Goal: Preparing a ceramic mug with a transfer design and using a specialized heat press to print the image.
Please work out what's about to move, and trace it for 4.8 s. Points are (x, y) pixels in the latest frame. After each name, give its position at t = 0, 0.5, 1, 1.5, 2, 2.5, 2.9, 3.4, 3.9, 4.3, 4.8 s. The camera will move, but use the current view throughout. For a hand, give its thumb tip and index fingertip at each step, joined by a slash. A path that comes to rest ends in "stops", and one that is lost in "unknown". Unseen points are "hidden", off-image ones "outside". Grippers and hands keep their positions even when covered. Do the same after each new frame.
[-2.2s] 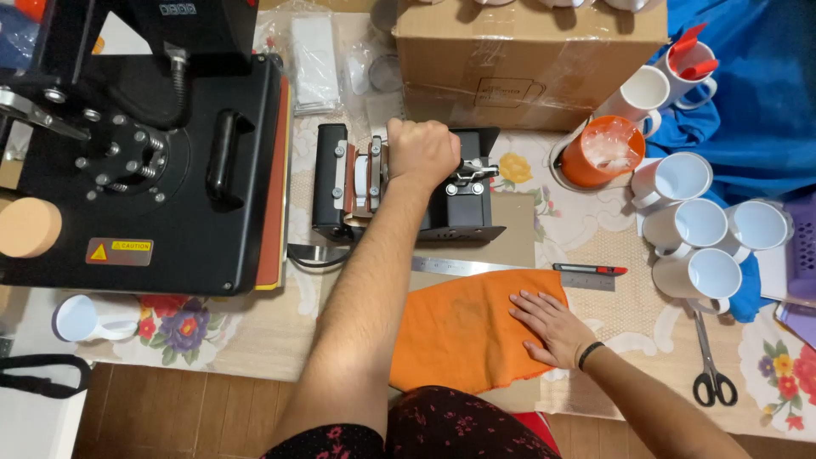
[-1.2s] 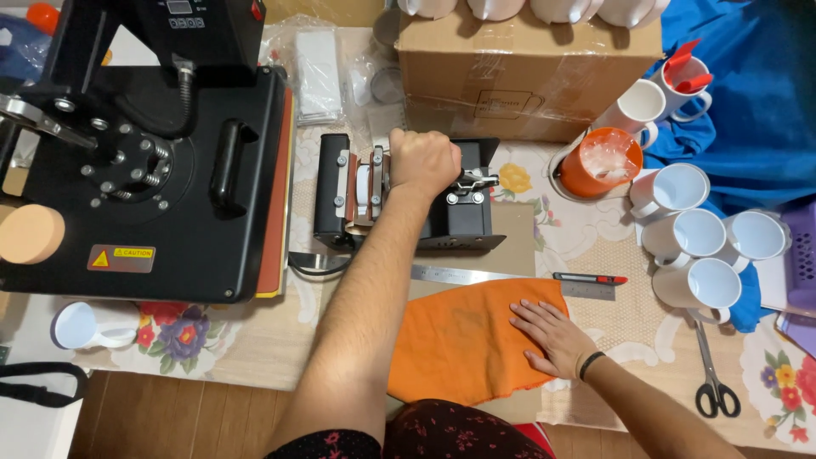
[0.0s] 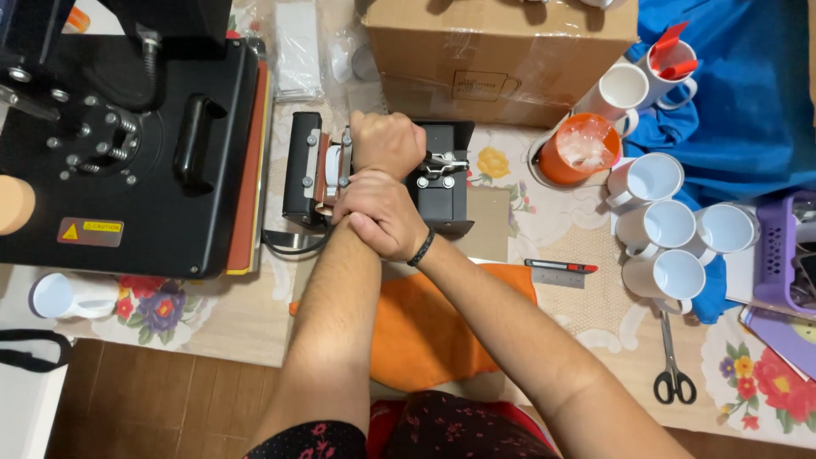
right hand: (352, 218)/(335, 223) (356, 215)/(333, 220) (342, 211)/(321, 211) stops

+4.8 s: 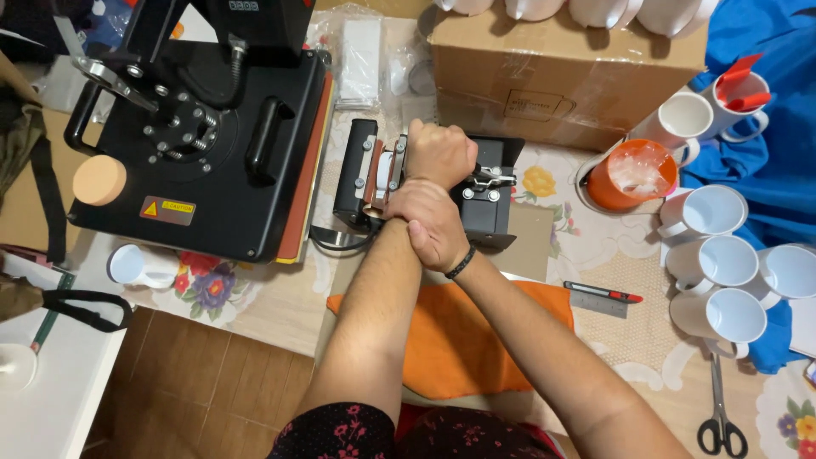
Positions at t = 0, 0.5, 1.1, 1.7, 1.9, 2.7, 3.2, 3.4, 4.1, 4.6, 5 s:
orange cloth: (459, 344) (459, 344) (459, 344) (459, 344) (459, 344) (455, 333) (451, 332) (455, 334) (445, 341) stops
steel ruler: (510, 277) (510, 277) (510, 277) (510, 277) (510, 277) (510, 277) (510, 277) (510, 277) (510, 277) (448, 261) (451, 266)
left hand: (466, 141)/(454, 145) (493, 112)/(462, 88) (492, 139)/(474, 116) (479, 161)/(473, 134) (470, 155)/(471, 140) (446, 318)/(439, 293) (452, 298)/(445, 289) (451, 309)/(450, 294) (448, 285)/(451, 279) (439, 269)/(444, 264) (439, 267)/(444, 258)
right hand: (412, 220)/(378, 210) (445, 162)/(456, 134) (431, 151)/(448, 135) (402, 141)/(426, 138) (402, 139)/(428, 140) (400, 139)/(426, 148) (400, 138)/(427, 150) stops

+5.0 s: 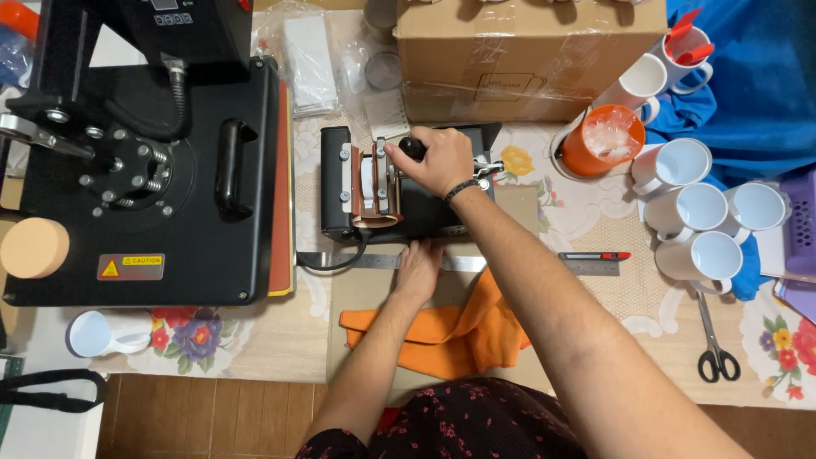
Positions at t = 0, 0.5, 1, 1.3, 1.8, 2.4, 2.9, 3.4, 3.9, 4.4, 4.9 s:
orange cloth: (456, 334) (456, 334) (458, 338) (461, 335) (449, 301) (441, 297) stops
steel ruler: (458, 263) (453, 269) (579, 263) stops
left hand: (437, 262)/(439, 253) (429, 274)/(427, 267) (461, 336)/(449, 296) (439, 352)/(455, 315) (431, 299)/(435, 279) (423, 303)/(421, 268) stops

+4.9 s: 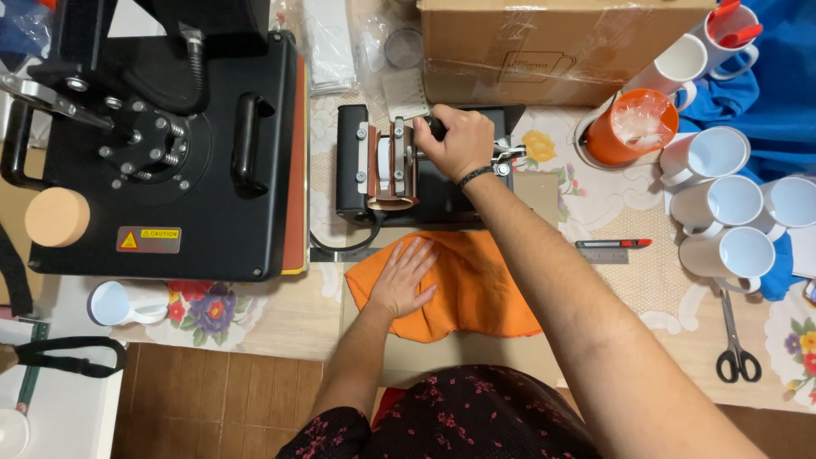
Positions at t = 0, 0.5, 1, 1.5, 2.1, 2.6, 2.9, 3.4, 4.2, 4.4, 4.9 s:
orange cloth: (453, 284) (453, 284) (453, 284) (453, 284) (452, 286) (453, 287) (464, 289) (420, 269) (437, 243) stops
left hand: (436, 289)/(436, 255) (436, 289)/(436, 256) (437, 289)/(437, 255) (436, 288)/(436, 254) (409, 271)/(406, 254) (379, 285)/(367, 277) (376, 295)/(375, 298) (338, 223)/(321, 229) (386, 157)/(367, 142) (387, 155)/(367, 138) (387, 154)/(372, 136)
right hand: (415, 121)/(439, 133) (414, 122)/(439, 132) (414, 123)/(439, 134) (414, 122)/(439, 133) (415, 124)/(439, 136) (418, 121)/(443, 134) (419, 122)/(443, 134) (419, 121)/(445, 134) (415, 116)/(442, 138) (411, 124)/(427, 144) (411, 131)/(424, 138)

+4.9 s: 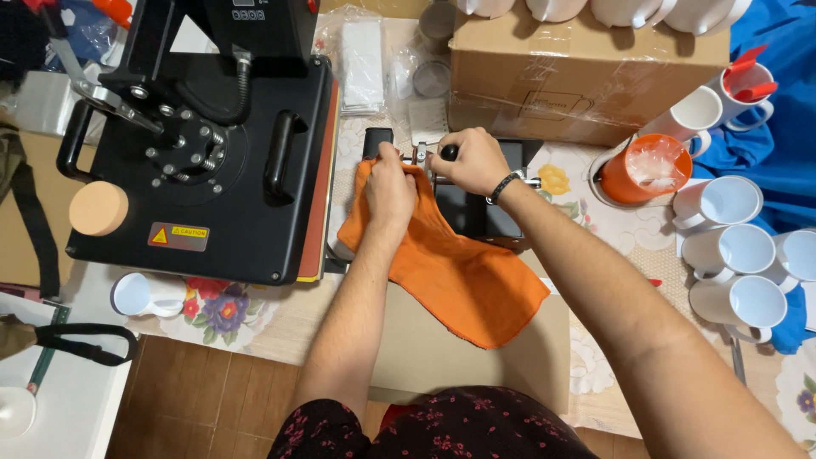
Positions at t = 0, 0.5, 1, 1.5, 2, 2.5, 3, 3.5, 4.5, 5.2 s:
black mug press lever: (460, 156) (463, 155) (461, 155) (463, 154) (537, 133) (563, 135) (620, 162) (634, 170) (573, 203) (571, 199)
right hand: (432, 158)/(442, 166) (432, 159)/(443, 163) (432, 161)/(441, 163) (433, 161)/(441, 164) (501, 132)/(512, 151) (525, 127)/(535, 150) (660, 133)/(648, 151) (679, 149)/(667, 157) (595, 194)/(579, 203) (593, 192)/(577, 203)

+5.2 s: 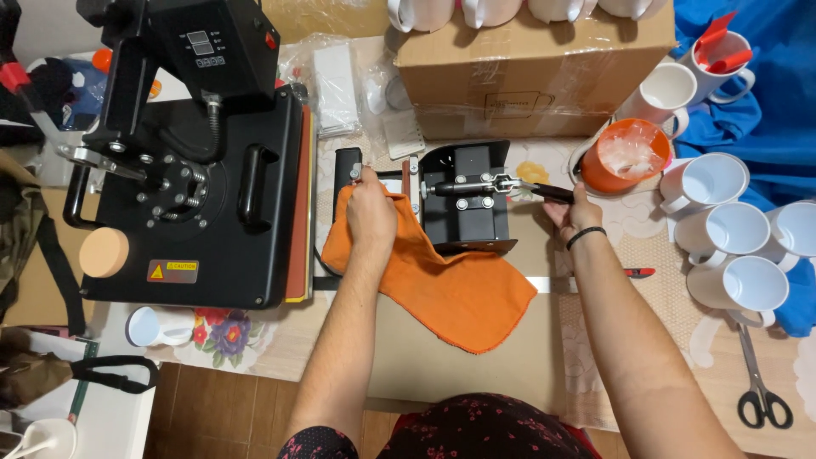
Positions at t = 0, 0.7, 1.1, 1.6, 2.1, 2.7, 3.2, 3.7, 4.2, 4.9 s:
orange cloth: (433, 275) (442, 280) (441, 290) (434, 326) (365, 369) (342, 357) (344, 373) (336, 412) (274, 384) (277, 359)
white ceramic mug: (390, 198) (391, 212) (397, 238) (384, 329) (274, 372) (262, 356) (330, 312) (235, 348) (202, 335) (199, 322)
left hand: (384, 202)/(373, 185) (385, 228)/(375, 212) (387, 253)/(376, 236) (358, 371)/(350, 364) (264, 425)/(252, 446) (258, 408)/(248, 436) (299, 375)/(272, 411) (246, 402)/(240, 443) (226, 362)/(217, 379) (227, 339)/(222, 353)
right hand: (581, 182)/(568, 194) (580, 179)/(567, 192) (580, 178)/(568, 190) (581, 176)/(569, 185) (588, 172)/(575, 179) (509, 263)/(508, 262) (358, 348)/(351, 324) (372, 404)/(350, 407) (293, 414)/(282, 381) (281, 382)/(274, 351)

